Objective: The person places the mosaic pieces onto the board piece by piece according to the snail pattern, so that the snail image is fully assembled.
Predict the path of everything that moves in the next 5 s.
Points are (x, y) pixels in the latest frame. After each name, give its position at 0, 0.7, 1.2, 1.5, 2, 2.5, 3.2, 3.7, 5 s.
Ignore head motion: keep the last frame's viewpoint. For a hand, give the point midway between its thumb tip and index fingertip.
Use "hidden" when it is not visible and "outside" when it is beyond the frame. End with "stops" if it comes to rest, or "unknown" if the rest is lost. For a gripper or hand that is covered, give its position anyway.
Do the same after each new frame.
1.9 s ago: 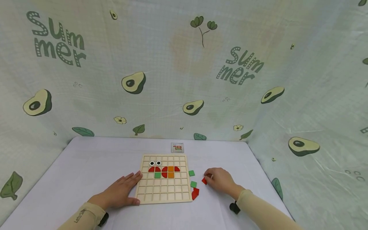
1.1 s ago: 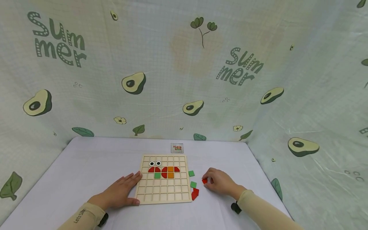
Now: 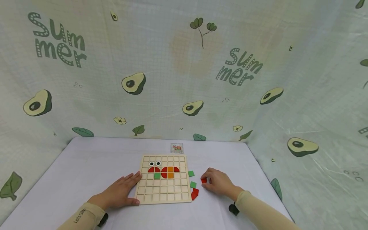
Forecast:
red quarter-circle mosaic piece: (204, 180) (190, 174) (176, 174) stops
right hand: (203, 186) (188, 179) (175, 179) (178, 177) (198, 176) (198, 178) (198, 195) (196, 194) (201, 192)

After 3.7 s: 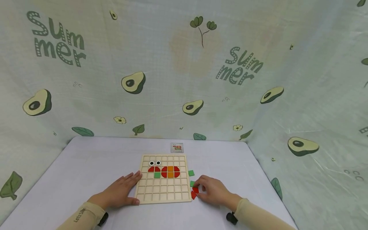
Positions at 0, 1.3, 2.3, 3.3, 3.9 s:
red quarter-circle mosaic piece: (195, 190) (199, 188) (200, 187) (170, 174) (156, 180)
right hand: (196, 194) (201, 191) (201, 192) (170, 178) (155, 184)

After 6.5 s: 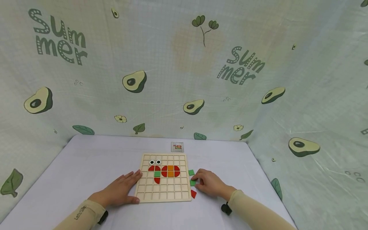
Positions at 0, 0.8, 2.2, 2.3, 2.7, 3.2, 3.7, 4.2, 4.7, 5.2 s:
green square mosaic piece: (193, 183) (196, 180) (164, 180) stops
right hand: (194, 186) (196, 184) (164, 183) (165, 183) (166, 184) (185, 175) (193, 175) stops

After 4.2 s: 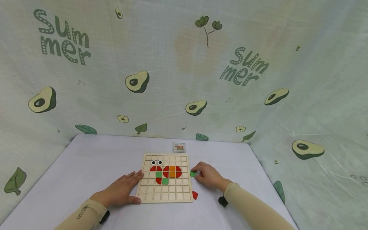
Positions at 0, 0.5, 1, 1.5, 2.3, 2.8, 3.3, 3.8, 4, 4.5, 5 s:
green square mosaic piece: (193, 174) (193, 175) (195, 175) (196, 175) (176, 178) (173, 181) stops
red quarter-circle mosaic piece: (195, 195) (195, 195) (195, 195) (195, 195) (195, 195) (195, 195) (195, 195) (195, 194) (196, 194) (201, 185) (201, 185)
right hand: (194, 177) (194, 177) (195, 178) (197, 178) (176, 181) (173, 184) (183, 184) (194, 200) (195, 198) (203, 187) (201, 189)

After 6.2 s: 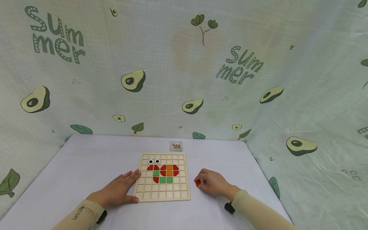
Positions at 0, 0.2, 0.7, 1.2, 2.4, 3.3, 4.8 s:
red quarter-circle mosaic piece: (198, 183) (198, 183) (198, 182) (197, 182) (196, 181) (198, 181) (177, 178)
right hand: (198, 187) (198, 187) (198, 187) (197, 186) (196, 186) (198, 185) (175, 182)

